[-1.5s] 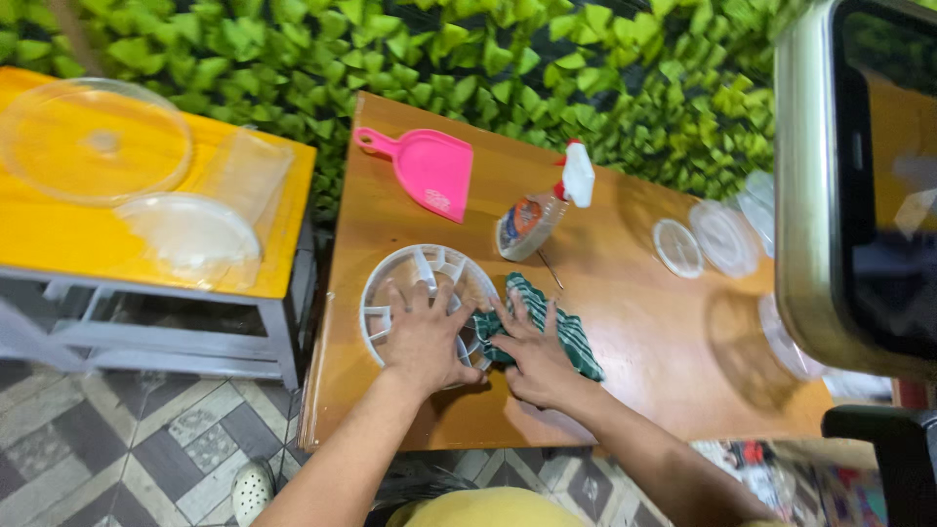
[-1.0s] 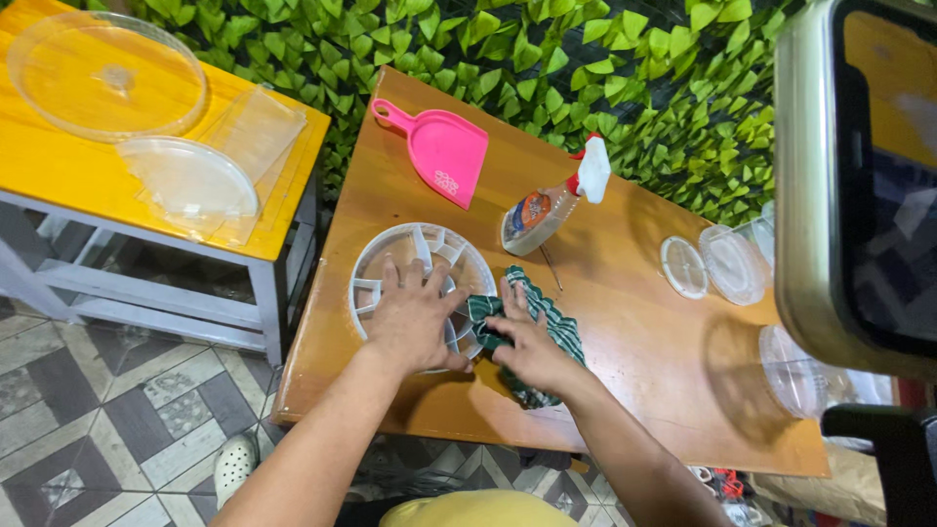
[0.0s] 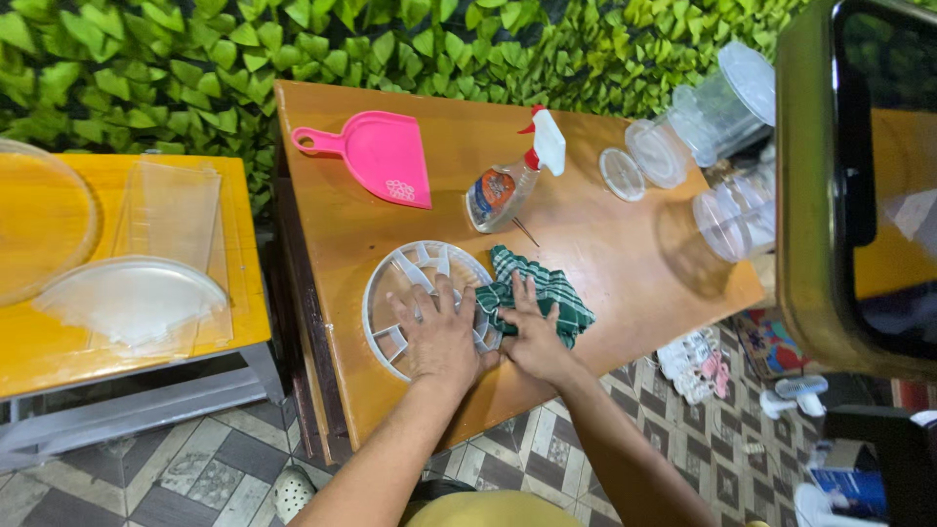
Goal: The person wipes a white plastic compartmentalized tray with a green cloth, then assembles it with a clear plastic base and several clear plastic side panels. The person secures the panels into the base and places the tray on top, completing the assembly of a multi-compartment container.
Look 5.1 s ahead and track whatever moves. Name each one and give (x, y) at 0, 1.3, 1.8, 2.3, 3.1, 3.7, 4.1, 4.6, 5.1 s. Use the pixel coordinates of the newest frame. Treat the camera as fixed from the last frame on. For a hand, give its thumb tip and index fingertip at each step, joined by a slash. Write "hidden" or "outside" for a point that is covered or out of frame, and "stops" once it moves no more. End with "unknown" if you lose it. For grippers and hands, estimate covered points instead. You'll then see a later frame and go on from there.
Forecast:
left hand: (493, 361)/(464, 288) (506, 372)/(477, 291) (501, 375)/(471, 286) (498, 367)/(469, 283) (495, 369)/(467, 284) (498, 377)/(469, 282) (481, 338)/(450, 271) (480, 354)/(444, 273) (479, 354)/(448, 271)
right hand: (502, 348)/(492, 318) (521, 360)/(497, 340) (515, 365)/(490, 343) (515, 360)/(490, 339) (516, 356)/(496, 335) (505, 349)/(498, 344) (543, 264)/(538, 258) (488, 328)/(474, 319) (491, 327)/(473, 319)

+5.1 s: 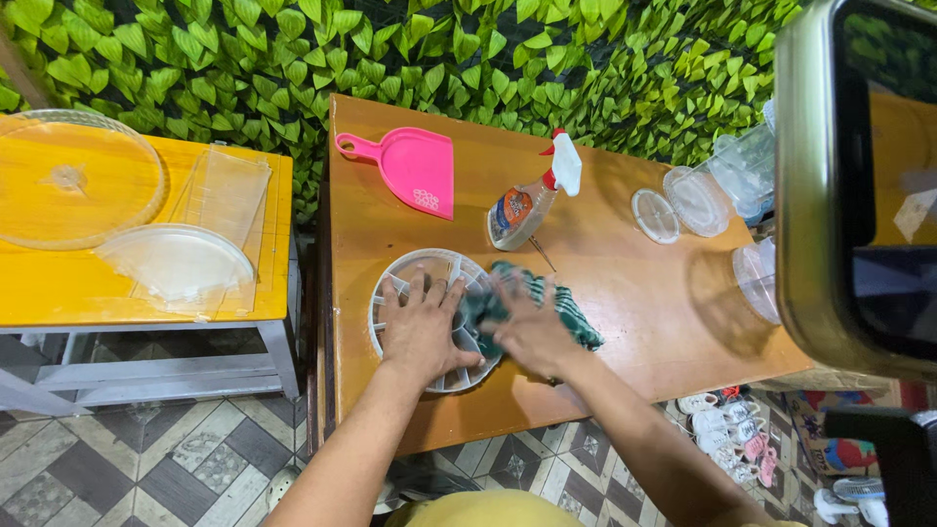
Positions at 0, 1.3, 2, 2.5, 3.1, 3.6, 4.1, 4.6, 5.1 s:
right hand: (495, 343)/(479, 333) (490, 351)/(480, 345) (519, 365)/(496, 349) (527, 345)/(499, 312) (507, 334)/(490, 301) (496, 335)/(484, 320) (494, 324)/(478, 315) (495, 338)/(483, 326) (499, 327)/(489, 309)

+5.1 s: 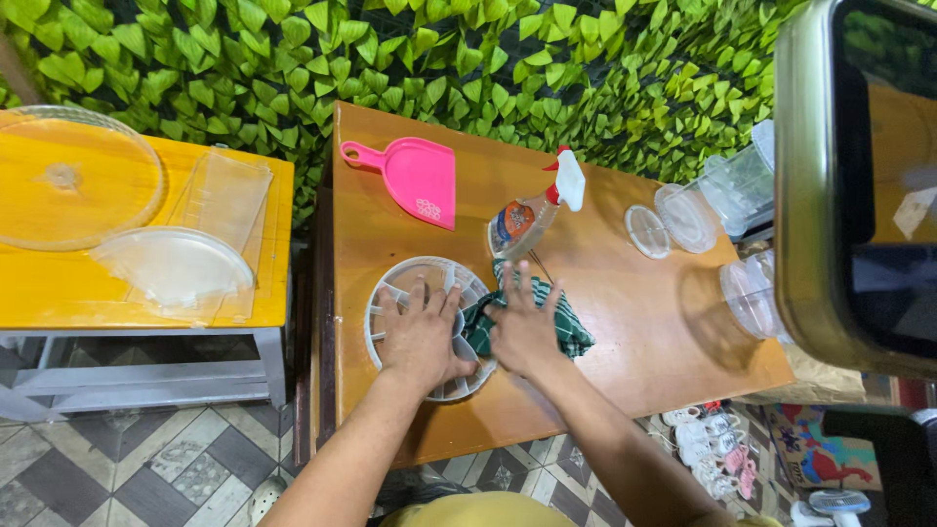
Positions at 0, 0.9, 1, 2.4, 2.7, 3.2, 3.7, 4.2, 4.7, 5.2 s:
green checked cloth: (536, 313) (526, 305) (534, 307) (526, 309) (521, 307) (512, 300) (513, 297) (508, 295) (515, 301) (540, 311)
right hand: (499, 331)/(489, 313) (501, 323)/(491, 317) (503, 327)/(497, 312) (487, 358)/(464, 345) (495, 359)/(466, 347) (518, 354)/(508, 344) (508, 334)/(494, 316) (510, 321)/(497, 313) (498, 336)/(483, 329) (573, 295)/(566, 286)

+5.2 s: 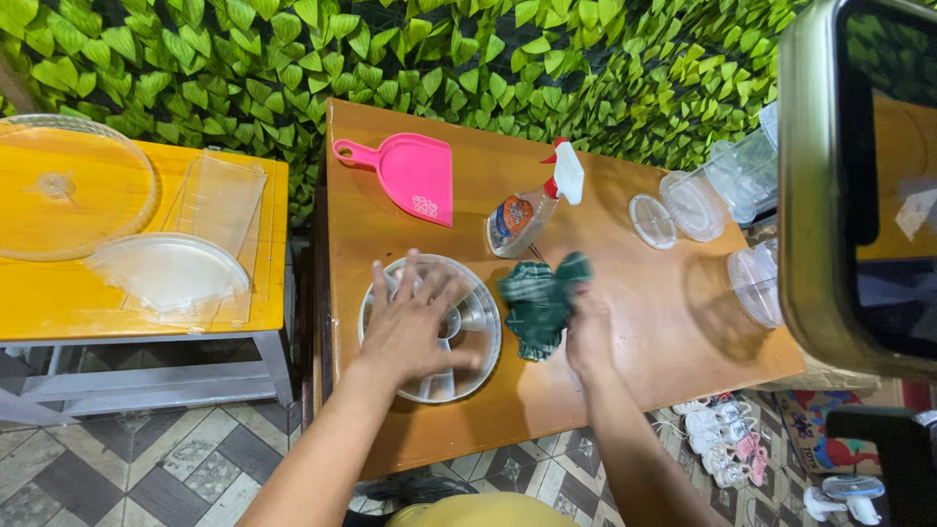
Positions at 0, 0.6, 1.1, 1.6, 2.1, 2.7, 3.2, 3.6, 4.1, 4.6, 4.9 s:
green checked cloth: (539, 305) (538, 323) (551, 309) (536, 304) (539, 301) (535, 303) (535, 302) (530, 302) (537, 293) (538, 299) (541, 303)
left hand: (472, 369)/(462, 277) (531, 302)/(519, 290) (481, 356)/(465, 283) (460, 373)/(448, 294) (434, 348)/(408, 305) (429, 351)/(407, 315) (427, 353)/(408, 317) (423, 351)/(408, 308) (412, 334)/(414, 299) (408, 333)/(409, 311) (428, 353)/(410, 290)
right hand: (572, 288)/(565, 279) (563, 293)/(539, 290) (562, 317)/(560, 295) (475, 346)/(470, 347) (466, 324)/(460, 315) (450, 339)/(459, 335) (448, 330)/(435, 317) (448, 352)/(430, 340) (470, 339)/(441, 324) (474, 334)/(444, 318) (514, 313)/(504, 294)

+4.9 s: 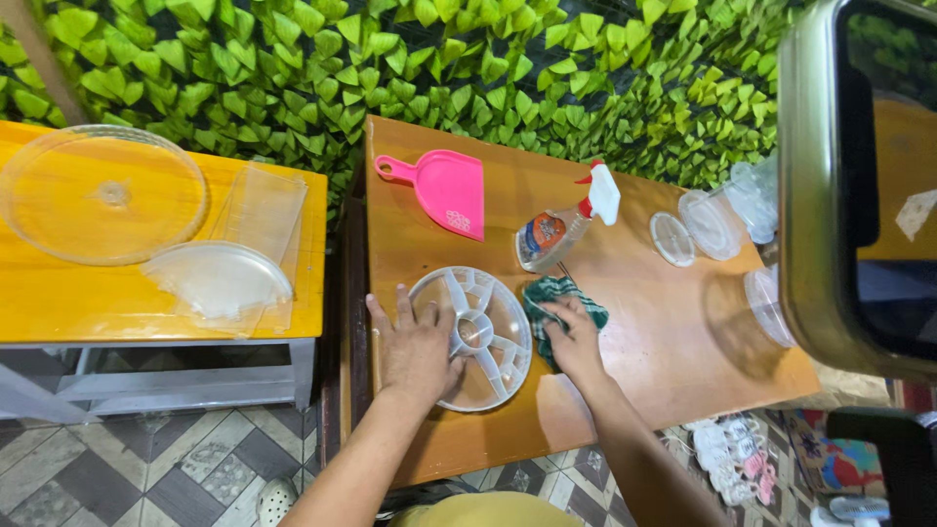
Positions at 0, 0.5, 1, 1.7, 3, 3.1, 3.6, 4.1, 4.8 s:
white round compartment tray: (468, 337) (461, 334) (463, 336) (467, 332) (515, 335) (520, 343) (505, 362) (646, 316) (596, 230)
green checked cloth: (562, 315) (564, 317) (563, 312) (561, 307) (618, 332) stops
left hand: (460, 363)/(443, 301) (476, 354)/(452, 305) (477, 354)/(452, 307) (481, 350)/(456, 302) (493, 347)/(470, 306) (483, 338)/(460, 300) (473, 335)/(469, 303) (567, 335)/(555, 317) (573, 334)/(559, 314)
right hand: (539, 325)/(530, 306) (499, 304)/(494, 291) (499, 310)/(490, 296) (529, 320)/(530, 317) (556, 312)/(553, 297) (561, 315)/(555, 300) (561, 352)/(559, 334) (690, 342)/(688, 326) (630, 255)/(625, 255)

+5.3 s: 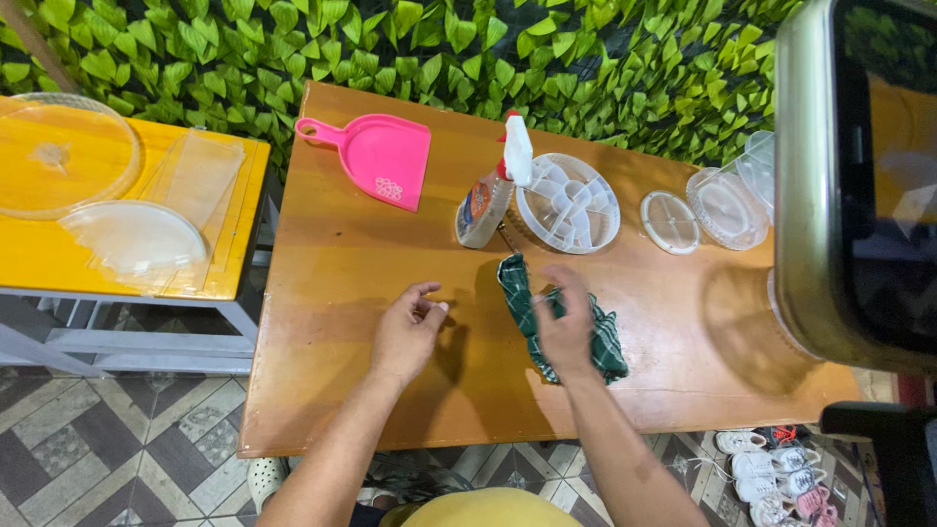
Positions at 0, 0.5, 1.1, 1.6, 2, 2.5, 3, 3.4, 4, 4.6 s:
green checked cloth: (564, 328) (564, 328) (564, 328) (564, 328) (564, 328) (582, 335) (694, 356) stops
stack of translucent fan-shaped plastic panels: (136, 242) (136, 242) (158, 243) (159, 238) (249, 231) (444, 291) (563, 307) (631, 287) (619, 277) (590, 273)
left hand: (444, 307)/(439, 288) (260, 254)/(259, 238) (109, 242)/(91, 239) (124, 233)/(113, 228) (220, 213)/(223, 214) (425, 272)/(424, 274) (542, 285)/(540, 288) (544, 300)/(544, 298) (490, 288)/(493, 285) (333, 264)/(341, 258)
right hand: (539, 299)/(548, 275) (343, 288)/(338, 272) (207, 248)/(225, 225) (221, 241)/(235, 236) (322, 242)/(328, 238) (539, 310)/(534, 301) (590, 328)/(586, 314) (647, 316)/(637, 313) (625, 303)/(659, 300) (485, 289)/(532, 275)

